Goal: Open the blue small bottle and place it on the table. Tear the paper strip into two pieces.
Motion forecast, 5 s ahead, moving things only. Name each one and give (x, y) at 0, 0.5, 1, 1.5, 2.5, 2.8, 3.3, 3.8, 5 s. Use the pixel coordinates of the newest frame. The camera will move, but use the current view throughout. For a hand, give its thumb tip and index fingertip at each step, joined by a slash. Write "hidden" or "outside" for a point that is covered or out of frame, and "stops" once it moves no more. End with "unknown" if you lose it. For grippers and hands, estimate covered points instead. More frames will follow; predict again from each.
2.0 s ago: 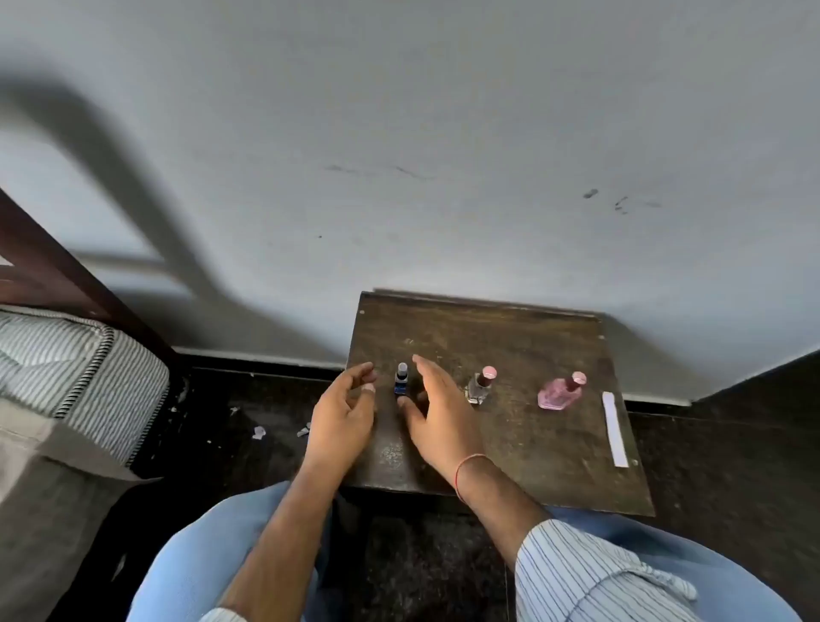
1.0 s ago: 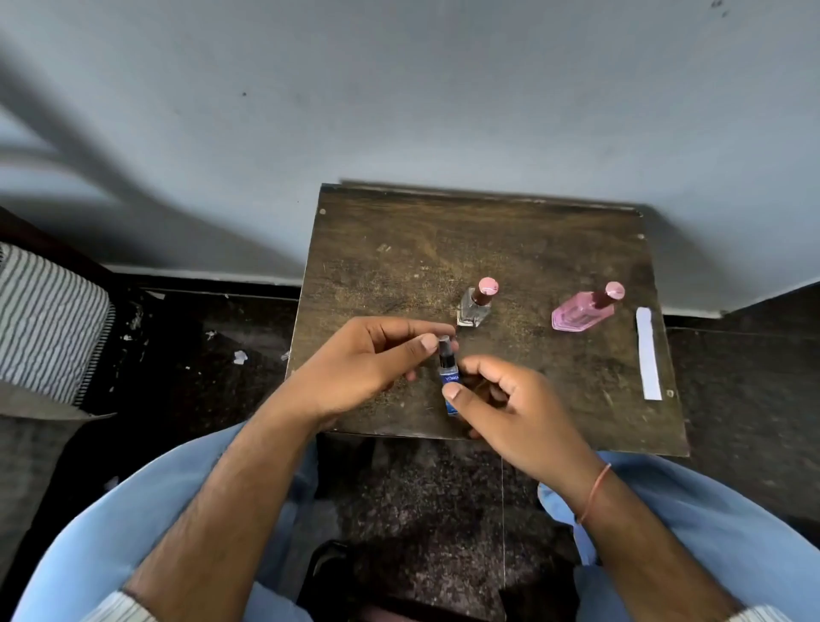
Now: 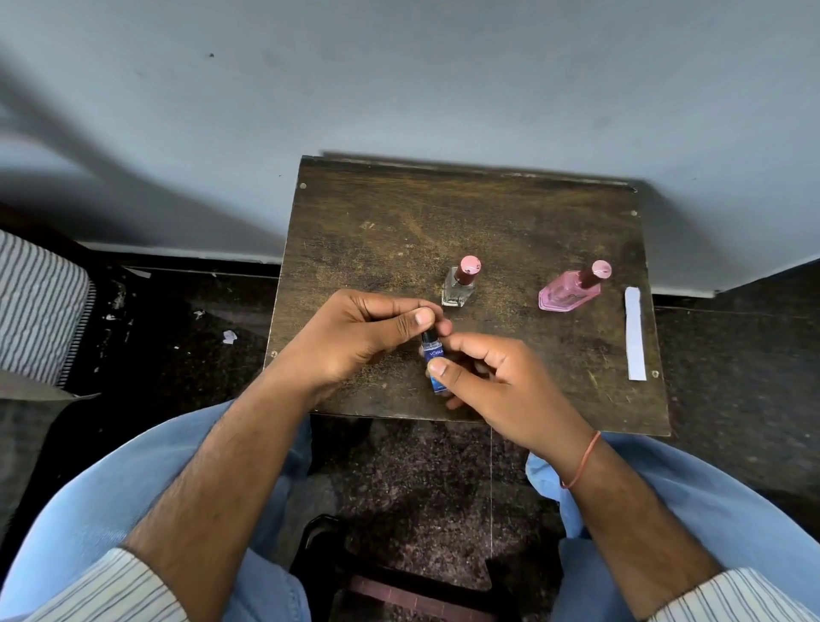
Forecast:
small blue bottle: (434, 358) (434, 350) (435, 350) (437, 349) (458, 351) stops
small clear bottle cap: (428, 323) (428, 320) (428, 317) (425, 314) (394, 319) stops
layered white paper strip: (634, 333) (634, 333) (634, 333) (634, 333) (634, 333) (634, 333) (634, 333) (656, 334) (466, 303)
left hand: (422, 320)/(441, 317) (421, 314)/(436, 312) (421, 311)/(437, 312) (417, 306)/(432, 306) (400, 324)/(404, 306) (399, 327)/(406, 300) (411, 304)/(403, 260) (411, 277)/(412, 254) (452, 310)/(463, 298)
right hand: (440, 365)/(430, 347) (438, 362)/(433, 339) (440, 360)/(436, 336) (442, 360)/(435, 341) (461, 367)/(456, 342) (462, 372)/(455, 337) (586, 342)/(599, 339) (640, 337)/(656, 326) (473, 322)/(480, 304)

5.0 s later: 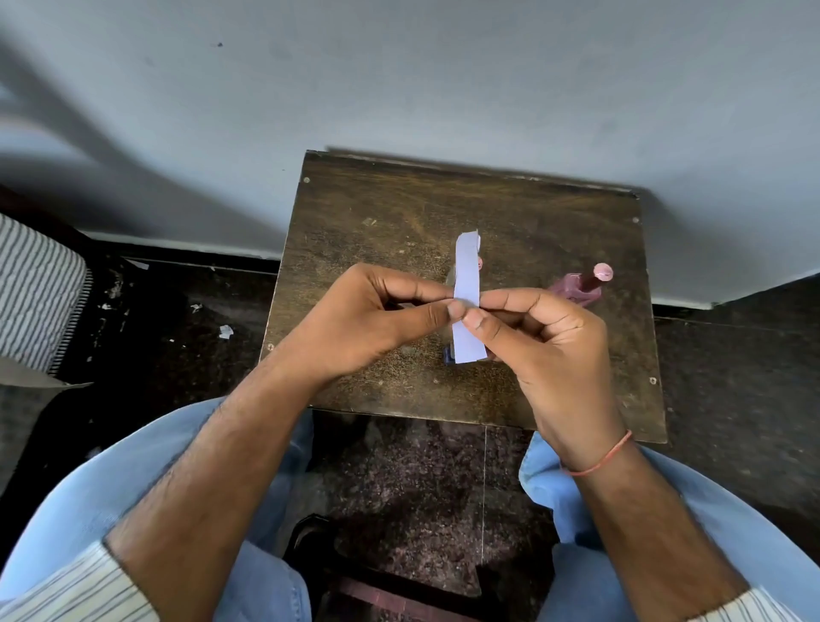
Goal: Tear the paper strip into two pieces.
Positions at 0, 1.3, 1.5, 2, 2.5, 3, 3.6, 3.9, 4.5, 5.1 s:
layered white paper strip: (468, 298) (461, 316) (459, 327) (455, 338) (463, 348) (404, 245) (457, 303) (446, 301) (452, 292) (582, 283)
single white paper strip: hidden hidden hidden hidden hidden (444, 384) (474, 353) (455, 345) (462, 310) (410, 284)
left hand: (452, 307)/(463, 296) (447, 278)/(461, 253) (441, 286)/(454, 265) (441, 293)/(452, 271) (435, 287)/(446, 271) (398, 245)/(405, 239) (435, 280)/(450, 299) (432, 271)/(449, 288) (423, 259)/(451, 279) (407, 270)/(400, 249)
right hand: (473, 320)/(481, 302) (451, 331)/(452, 308) (452, 319)/(448, 318) (444, 318)/(446, 332) (442, 314)/(431, 330) (418, 338)/(408, 357) (467, 306)/(456, 321) (457, 318)/(450, 315) (451, 314)/(456, 295) (561, 306)/(565, 305)

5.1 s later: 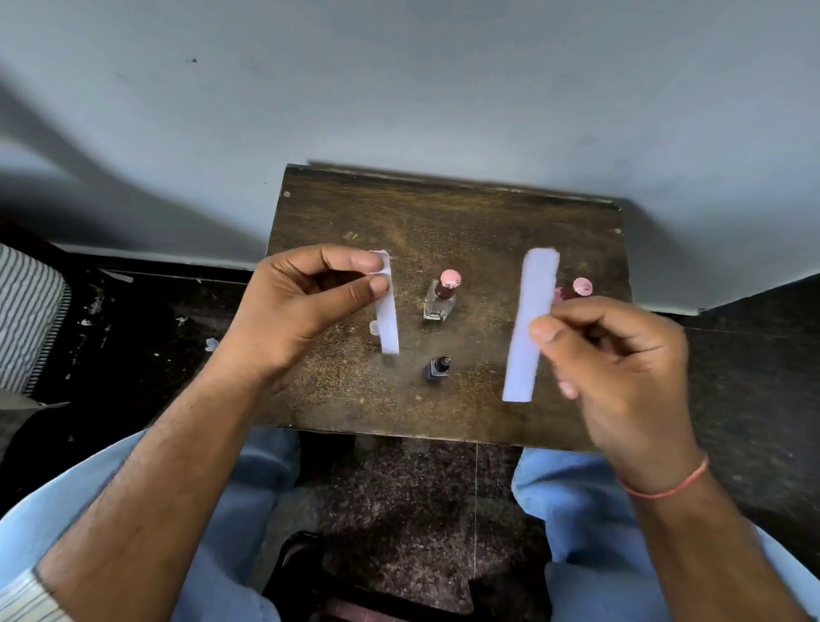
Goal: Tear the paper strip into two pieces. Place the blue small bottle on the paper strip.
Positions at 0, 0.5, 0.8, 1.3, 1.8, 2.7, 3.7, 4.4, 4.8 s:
small blue bottle: (437, 369) (437, 369) (437, 369) (437, 369) (443, 368) (479, 368) (459, 371) (491, 362) hidden
layered white paper strip: (529, 324) (630, 365) (629, 359) (605, 358) stops
single white paper strip: (386, 303) (392, 301) (386, 305) (374, 317) (376, 327) (385, 333) (401, 372) (418, 384) (417, 383)
left hand: (381, 289)/(376, 267) (392, 290)/(393, 249) (391, 293)/(387, 252) (378, 321)/(379, 263) (376, 335)/(379, 269) (382, 346)/(391, 278) (417, 357)/(419, 301) (432, 368)/(437, 310) (433, 368)/(437, 313)
right hand: (537, 324)/(540, 324) (619, 350)/(619, 358) (625, 345)/(624, 361) (489, 381)/(494, 349) (449, 370)/(441, 352) (462, 341)/(435, 355) (450, 331)/(445, 373) (464, 338)/(462, 326) (461, 342)/(449, 331)

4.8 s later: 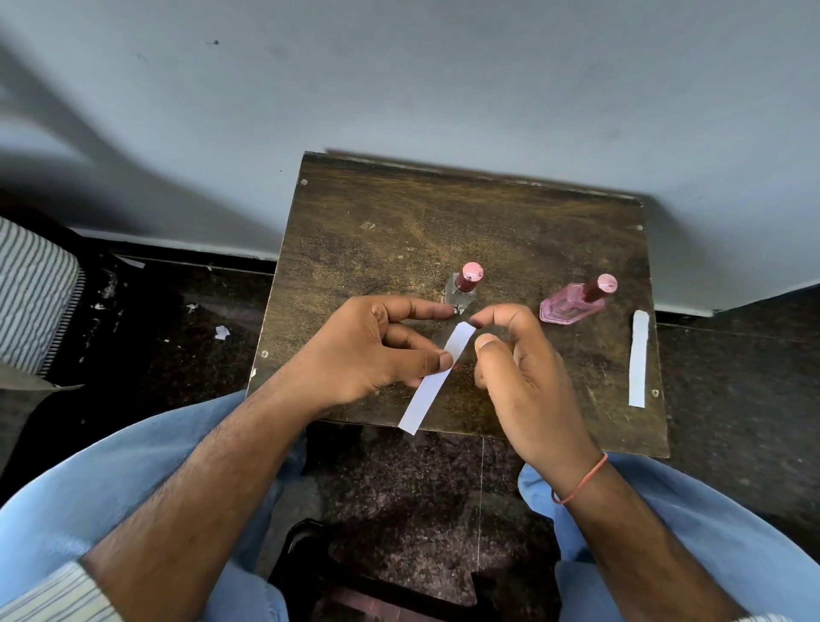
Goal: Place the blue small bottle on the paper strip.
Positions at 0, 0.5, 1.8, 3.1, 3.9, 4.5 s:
small clear bottle cap: (390, 318) (390, 318) (390, 318) (390, 318) (419, 310) (421, 334)
single white paper strip: (436, 377) (435, 376) (350, 312) (330, 325) stops
left hand: (452, 361)/(456, 307) (449, 360)/(455, 306) (354, 307)/(349, 255) (382, 317)/(379, 284) (415, 317)/(418, 298) (415, 342)/(425, 318)
right hand: (483, 337)/(469, 325) (481, 338)/(466, 326) (464, 320)/(444, 319) (454, 328)/(445, 327) (450, 366)/(453, 344) (442, 364)/(443, 334)

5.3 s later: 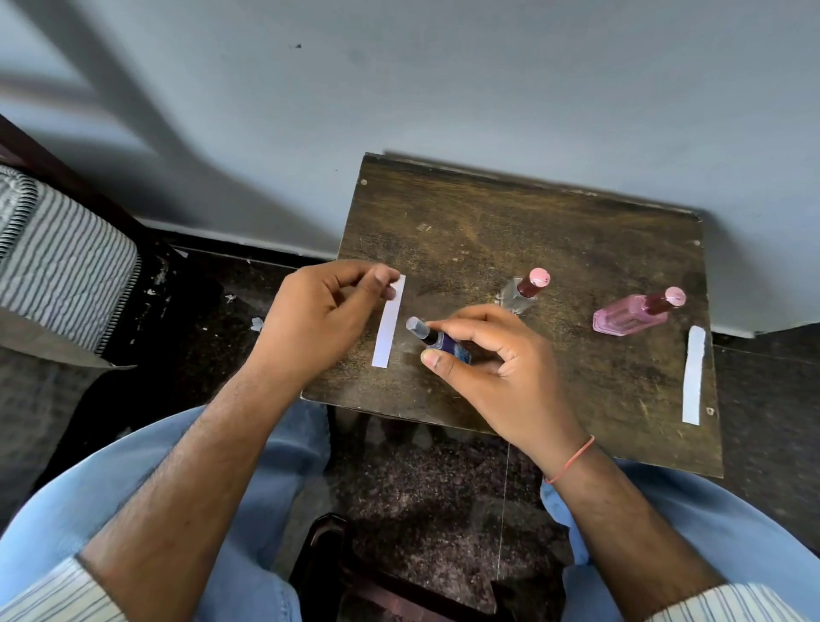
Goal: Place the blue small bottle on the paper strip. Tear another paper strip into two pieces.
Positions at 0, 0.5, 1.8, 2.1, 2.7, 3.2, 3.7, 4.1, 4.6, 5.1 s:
small blue bottle: (445, 342) (414, 300) (396, 267) stops
small clear bottle cap: (416, 327) (407, 282) (399, 248) stops
layered white paper strip: (693, 375) (693, 375) (693, 375) (693, 375) (693, 375) (693, 375) (718, 369) (606, 369) (527, 351) (519, 356)
single white paper strip: (388, 322) (388, 322) (384, 326) (382, 326) (393, 312) (403, 300) stops
left hand: (384, 271)/(396, 276) (385, 327)/(391, 291) (384, 328)/(392, 289) (389, 313)/(391, 290) (448, 347)/(450, 343) (488, 363)/(485, 359) (502, 366)/(501, 364) (519, 373)/(519, 365) (521, 353)/(523, 346) (515, 357)/(508, 358)
right hand: (434, 357)/(436, 327) (411, 315)/(416, 287) (405, 280)/(407, 246) (408, 283)/(416, 238) (475, 369)/(480, 341) (677, 383)/(709, 372) (710, 368)/(719, 377) (605, 382)/(609, 379) (536, 363)/(530, 355) (523, 373)/(527, 341)

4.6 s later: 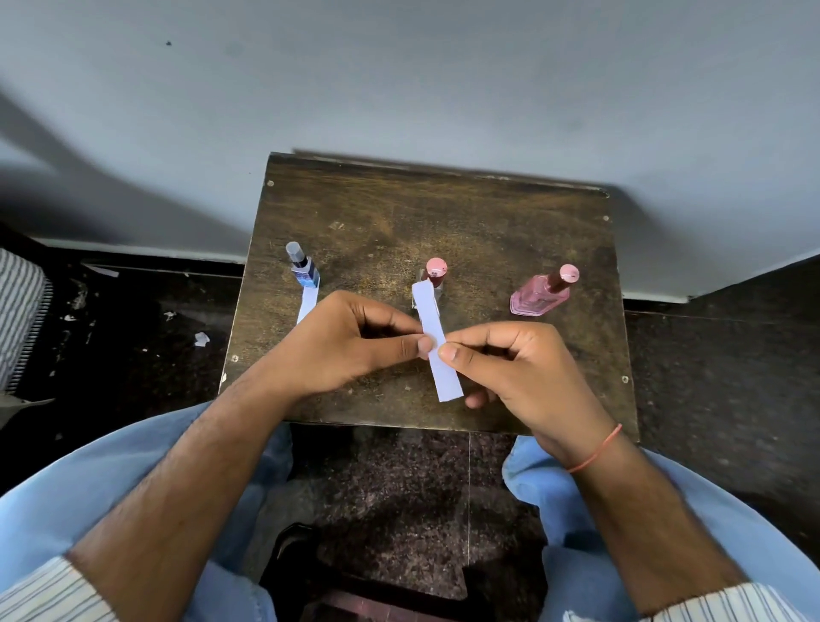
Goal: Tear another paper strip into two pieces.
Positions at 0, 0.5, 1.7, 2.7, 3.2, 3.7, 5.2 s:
layered white paper strip: (436, 341) (426, 348) (423, 354) (415, 355) (415, 370) (409, 386) (434, 381)
left hand: (427, 344)/(432, 336) (419, 349)/(417, 350) (406, 352)/(420, 342) (401, 341)/(397, 332) (399, 344)/(419, 317) (402, 354)/(418, 341) (396, 323)/(408, 309)
right hand: (448, 352)/(440, 345) (434, 363)/(433, 331) (427, 368)/(434, 340) (423, 371)/(421, 338) (417, 382)/(418, 364) (414, 361)/(412, 368) (402, 340)/(397, 353)

